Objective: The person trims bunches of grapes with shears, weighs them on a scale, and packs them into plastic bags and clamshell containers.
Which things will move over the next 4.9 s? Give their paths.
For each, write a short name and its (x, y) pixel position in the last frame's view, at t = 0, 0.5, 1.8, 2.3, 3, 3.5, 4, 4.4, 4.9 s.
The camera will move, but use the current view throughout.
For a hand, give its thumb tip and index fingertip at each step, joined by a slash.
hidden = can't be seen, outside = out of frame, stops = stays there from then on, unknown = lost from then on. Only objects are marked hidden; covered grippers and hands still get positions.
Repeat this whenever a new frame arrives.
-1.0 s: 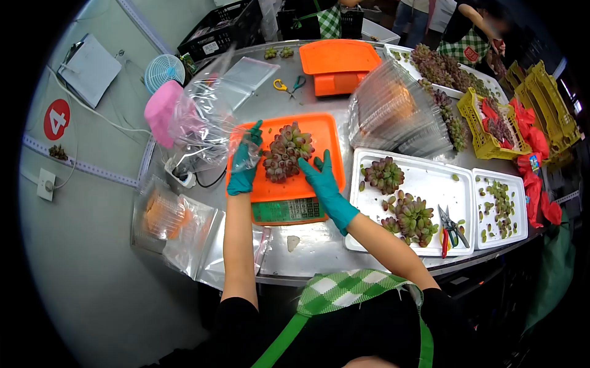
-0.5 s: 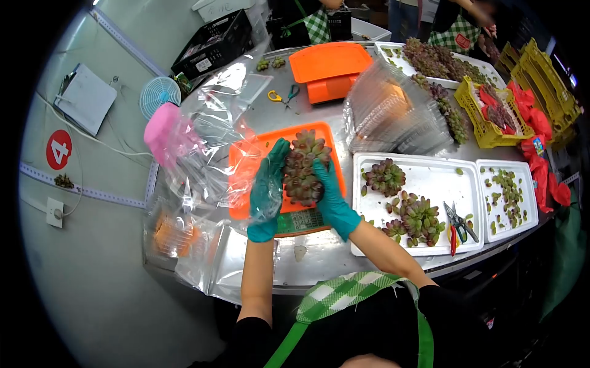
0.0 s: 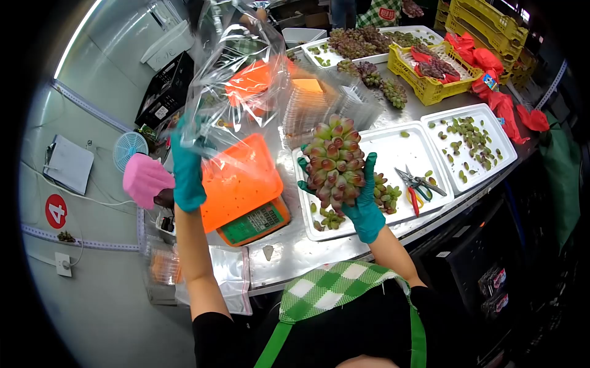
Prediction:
bunch of red-green grapes: (335, 163) (348, 162) (354, 160) (366, 151) (366, 144) (367, 132) (306, 177) (211, 232) (193, 334)
clear plastic bag: (235, 81) (299, 73) (365, 84) (370, 105) (360, 144) (363, 137) (315, 183) (229, 229) (193, 331)
left hand: (196, 124)/(197, 110) (280, 108)/(284, 83) (331, 164)/(339, 108) (341, 200)/(375, 181) (330, 225)/(335, 202) (351, 258)/(364, 224) (270, 156)/(279, 144) (195, 247)/(205, 212) (190, 350)/(179, 336)
right hand: (377, 153)/(329, 141) (398, 144)/(333, 136) (373, 159)/(354, 151) (394, 145)/(364, 134) (398, 140)/(366, 127) (401, 119)/(367, 102) (335, 154)/(320, 131) (203, 258)/(188, 195) (207, 324)/(187, 325)

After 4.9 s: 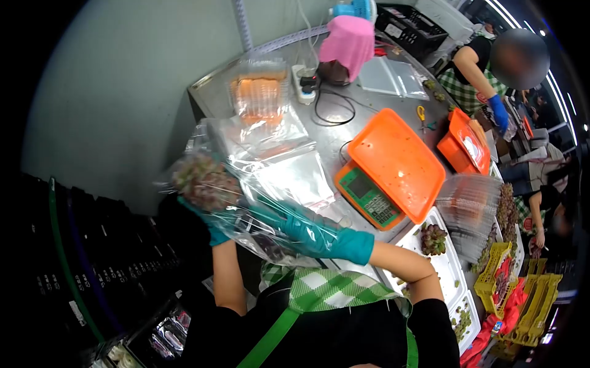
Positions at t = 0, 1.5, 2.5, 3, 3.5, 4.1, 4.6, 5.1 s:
bunch of red-green grapes: (205, 182) hidden (435, 247) (266, 235) (213, 234) (216, 216) (231, 186) (423, 156)
clear plastic bag: (232, 201) (445, 281) (441, 253) (266, 234) (211, 227) (215, 211) (228, 181) (423, 157)
clear clamshell container with orange pad: (259, 94) (259, 94) (259, 94) (259, 94) (258, 84) (264, 66) (391, 140) (418, 182)
right hand: (283, 235)/(263, 209) (425, 289)/(437, 270) (463, 245)/(445, 226) (299, 212)/(305, 191) (262, 87)/(262, 86) (280, 69)/(277, 67) (401, 175)/(399, 166) (440, 220)/(473, 204)

